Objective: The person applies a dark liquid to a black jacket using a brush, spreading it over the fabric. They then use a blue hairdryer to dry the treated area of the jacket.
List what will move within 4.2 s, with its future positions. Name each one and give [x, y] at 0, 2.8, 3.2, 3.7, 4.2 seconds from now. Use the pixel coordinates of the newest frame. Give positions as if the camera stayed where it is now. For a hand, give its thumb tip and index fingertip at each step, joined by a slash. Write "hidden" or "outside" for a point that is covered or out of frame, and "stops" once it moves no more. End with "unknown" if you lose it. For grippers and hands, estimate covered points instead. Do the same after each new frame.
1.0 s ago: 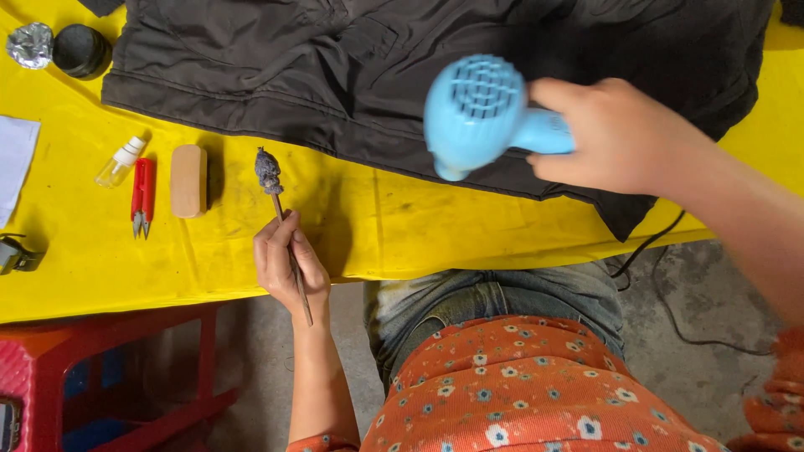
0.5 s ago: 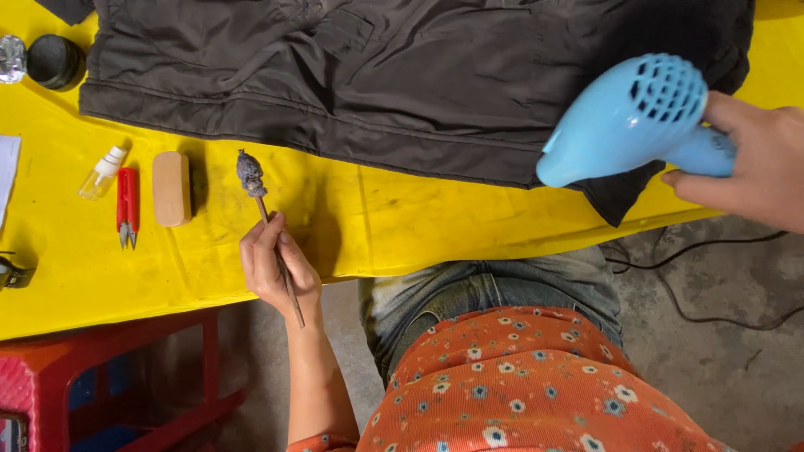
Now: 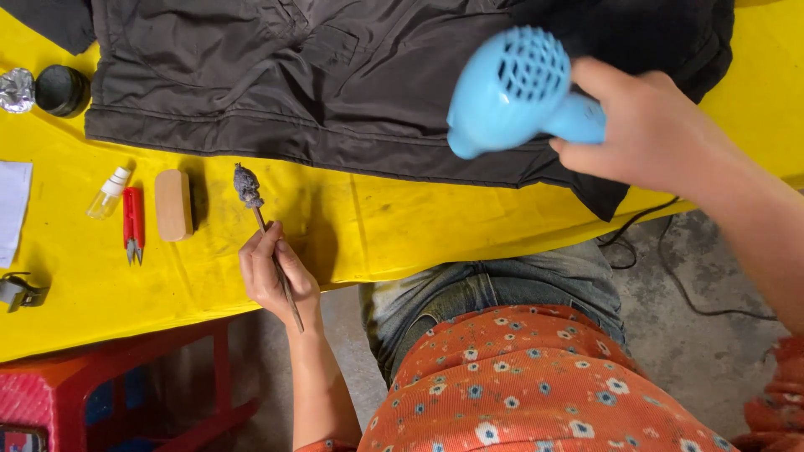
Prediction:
blue hairdryer: [515, 94] [738, 114] [648, 139] [414, 106] [649, 133]
right hand: [563, 147]/[564, 97] [756, 169]/[769, 107] [689, 186]/[686, 102] [498, 145]/[445, 67] [689, 181]/[695, 90]

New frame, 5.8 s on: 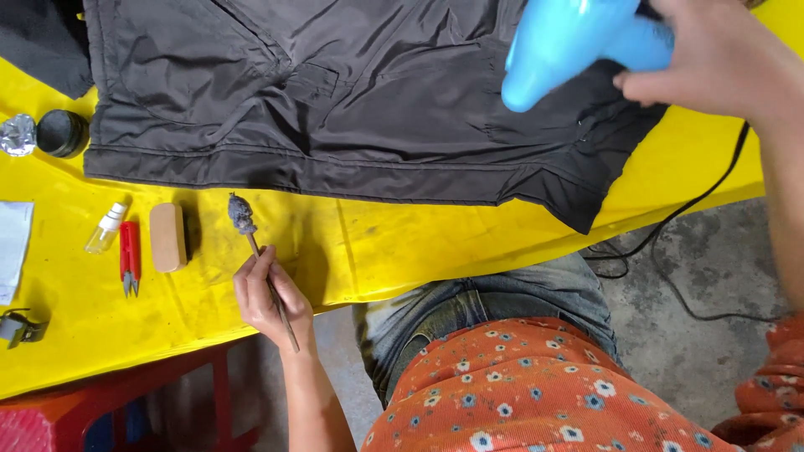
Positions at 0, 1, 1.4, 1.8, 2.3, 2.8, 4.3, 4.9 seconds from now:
blue hairdryer: [572, 35] [302, 122] [392, 77] [505, 61] [460, 34] [608, 14] [483, 96] [642, 135]
right hand: [623, 97]/[621, 7] [376, 157]/[323, 56] [439, 131]/[420, 38] [544, 118]/[536, 23] [508, 88]/outside [638, 65]/outside [532, 144]/[515, 60] [675, 189]/[683, 155]

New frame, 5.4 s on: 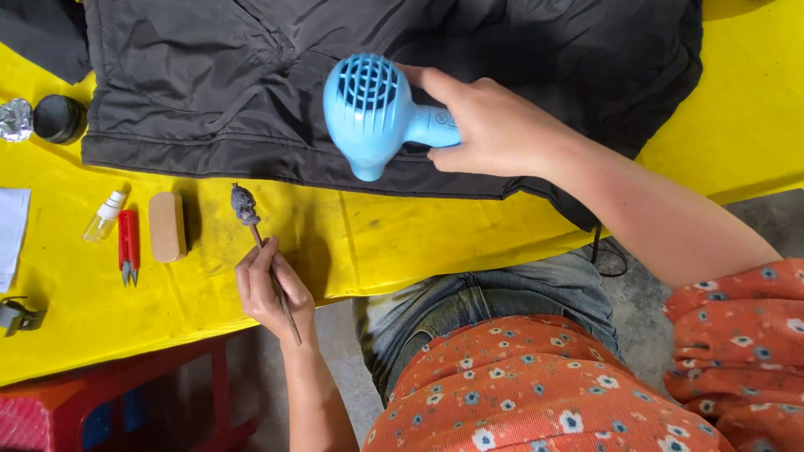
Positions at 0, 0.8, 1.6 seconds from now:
blue hairdryer: [376, 116] [731, 93] [672, 68]
stick brush with gray swab tip: [263, 254] [471, 228] [528, 234]
left hand: [271, 255]/[273, 241] [487, 240]/[493, 229] [533, 247]/[548, 227]
right hand: [440, 157]/[400, 68] [721, 162]/[724, 163] [672, 138]/[699, 121]

